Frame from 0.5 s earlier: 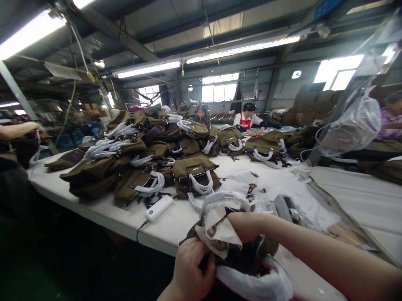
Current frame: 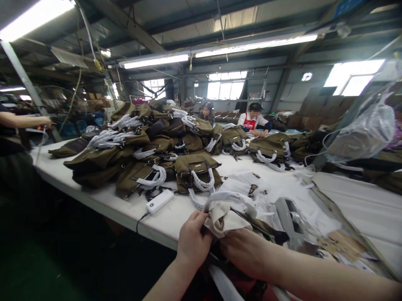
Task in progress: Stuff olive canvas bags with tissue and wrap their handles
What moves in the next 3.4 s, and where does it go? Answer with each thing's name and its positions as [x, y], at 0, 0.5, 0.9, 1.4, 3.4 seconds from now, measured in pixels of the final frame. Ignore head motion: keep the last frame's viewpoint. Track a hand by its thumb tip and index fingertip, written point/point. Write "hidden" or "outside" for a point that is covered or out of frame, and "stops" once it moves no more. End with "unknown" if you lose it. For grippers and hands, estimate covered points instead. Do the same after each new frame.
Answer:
olive canvas bag with white-wrapped handles: [242, 255] [240, 253] [234, 253] [226, 238] [239, 245]
left hand: [207, 229]/[214, 224] [213, 245]/[226, 236] [218, 255]/[226, 244] [227, 250]/[221, 258] [276, 238]/[270, 233]
right hand: [230, 249]/[217, 253] [245, 271]/[229, 259] [229, 245]/[223, 238] unknown

